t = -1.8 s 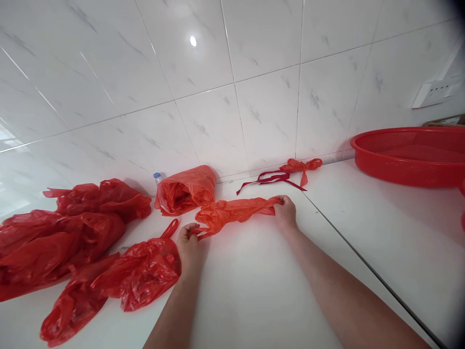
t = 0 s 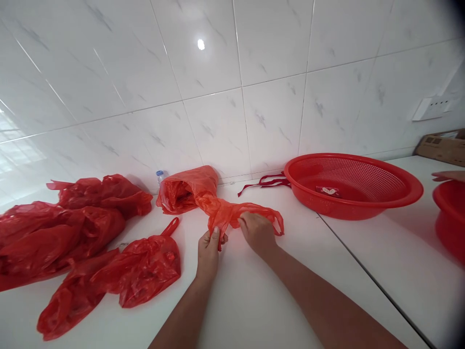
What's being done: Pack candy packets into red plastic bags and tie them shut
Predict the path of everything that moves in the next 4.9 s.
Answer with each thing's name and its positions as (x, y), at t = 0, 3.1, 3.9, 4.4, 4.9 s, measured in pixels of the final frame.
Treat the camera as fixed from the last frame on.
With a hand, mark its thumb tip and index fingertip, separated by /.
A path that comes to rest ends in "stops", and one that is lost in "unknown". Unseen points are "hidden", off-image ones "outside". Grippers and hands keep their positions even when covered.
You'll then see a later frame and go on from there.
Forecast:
red plastic bag: (232, 213) (236, 252) (242, 260) (239, 258) (238, 256)
left hand: (218, 228)/(224, 241) (225, 250)/(222, 234) (214, 266)/(232, 242) (220, 241)/(227, 237) (243, 278)/(241, 241)

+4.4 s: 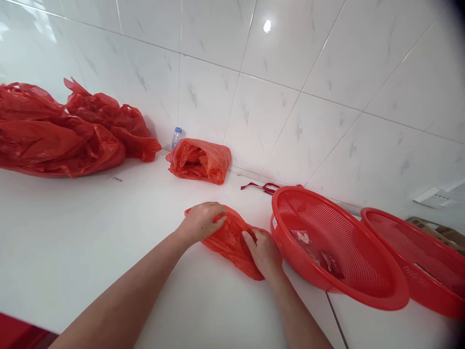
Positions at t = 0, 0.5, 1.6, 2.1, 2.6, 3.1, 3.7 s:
left hand: (222, 218)/(228, 218) (225, 259)/(233, 227) (199, 219)/(209, 215) (221, 234)/(225, 222) (219, 248)/(228, 220) (213, 209)/(213, 201) (206, 202)/(205, 202)
right hand: (248, 233)/(247, 235) (243, 239)/(241, 225) (234, 250)/(240, 227) (242, 243)/(239, 228) (258, 239)/(247, 228) (246, 242)/(241, 226) (339, 289)/(335, 267)

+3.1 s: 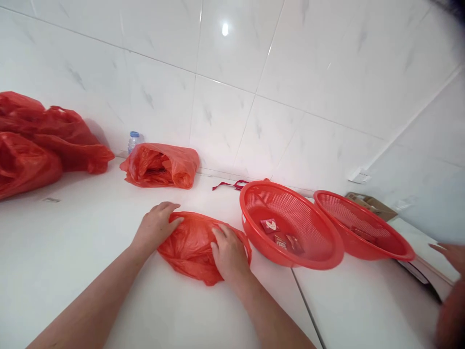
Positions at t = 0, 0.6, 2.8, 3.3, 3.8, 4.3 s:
red plastic bag: (198, 247) (196, 244) (212, 240) (211, 238) stops
red plastic colander: (289, 224) (287, 224) (298, 278) stops
handful of red candy packets: (286, 241) (286, 241) (278, 225) (204, 235) stops
red and white candy packet: (270, 225) (270, 225) (270, 225) (270, 225) (280, 236) (292, 249)
left hand: (180, 216)/(180, 207) (171, 210)/(171, 210) (179, 218)/(179, 215) (179, 219)/(180, 215) stops
right hand: (217, 242)/(211, 227) (293, 264)/(290, 245) (271, 224)/(259, 218) (233, 219)/(228, 201) unknown

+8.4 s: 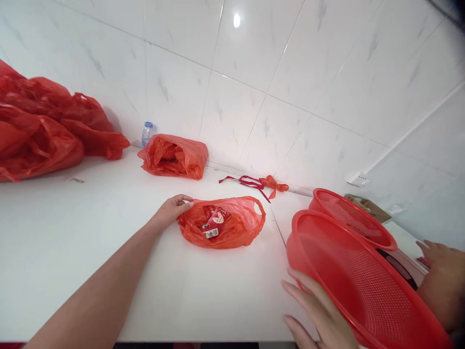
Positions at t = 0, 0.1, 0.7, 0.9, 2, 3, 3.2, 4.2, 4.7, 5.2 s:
red plastic bag: (220, 223) (222, 223) (227, 221) (244, 214) (230, 208) (238, 211) (238, 211) (226, 219) stops
left hand: (195, 203)/(194, 202) (192, 205)/(189, 200) (193, 203)/(187, 192) (211, 165)/(202, 157) (206, 215)/(202, 198) (217, 203)/(219, 203) (221, 202)/(221, 202) unknown
right hand: (294, 315)/(283, 282) (263, 262)/(269, 234) (250, 214)/(248, 220) (263, 211)/(260, 219) (240, 214)/(236, 197) (251, 198)/(248, 197) (249, 197)/(249, 202) (225, 203)/(228, 211) (237, 198)/(229, 205) (228, 211)/(229, 202)

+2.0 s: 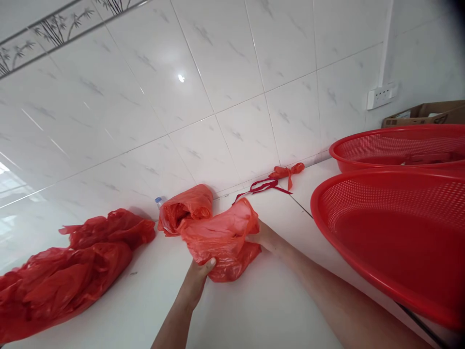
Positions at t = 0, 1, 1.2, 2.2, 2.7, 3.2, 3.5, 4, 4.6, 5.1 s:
red plastic bag: (225, 242) (244, 238) (244, 238) (237, 254) (239, 251) (242, 252) (244, 253) (244, 249) (255, 240) (261, 242)
left hand: (214, 258)/(212, 240) (225, 237)/(231, 234) (231, 233)/(234, 231) unknown
right hand: (245, 238)/(239, 220) (258, 209)/(255, 210) (257, 210)/(259, 214) (234, 232)/(242, 237) (242, 221)/(239, 231) (241, 237)/(240, 227) (251, 230)/(247, 228) (250, 221)/(246, 221) (276, 212)/(273, 208) (277, 211)/(273, 210)

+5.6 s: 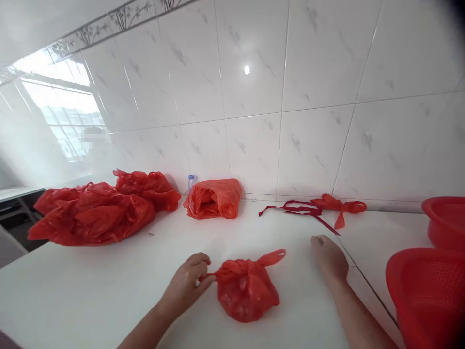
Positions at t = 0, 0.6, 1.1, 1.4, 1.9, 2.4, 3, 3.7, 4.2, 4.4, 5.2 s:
red plastic bag: (246, 288) (153, 267) (148, 269) stops
bundle of red plastic bags: (214, 199) (214, 199) (214, 199) (215, 197) (220, 205) (247, 219) (234, 203) (226, 201) stops
red plastic bag: hidden hidden hidden hidden hidden (244, 240) (257, 249) (263, 244) (279, 250) (272, 246) (251, 238)
left hand: (210, 276)/(201, 286) (175, 273)/(172, 255) (213, 222)/(213, 214) (209, 209)/(206, 202) (222, 223)/(220, 212) (241, 257)/(248, 255) (232, 227)/(231, 211) (243, 244)/(245, 235) (262, 271)/(268, 268) (244, 252)/(247, 258) (232, 242)/(239, 246)
right hand: (316, 240)/(312, 247) (314, 242)/(312, 249) (314, 241)/(311, 247) (314, 240)/(312, 249) (274, 244)/(270, 232) (248, 239)/(245, 231) (264, 239)/(260, 237) (279, 228)/(273, 229) (290, 238)/(285, 239) (294, 237)/(291, 236) (266, 246)/(270, 246)

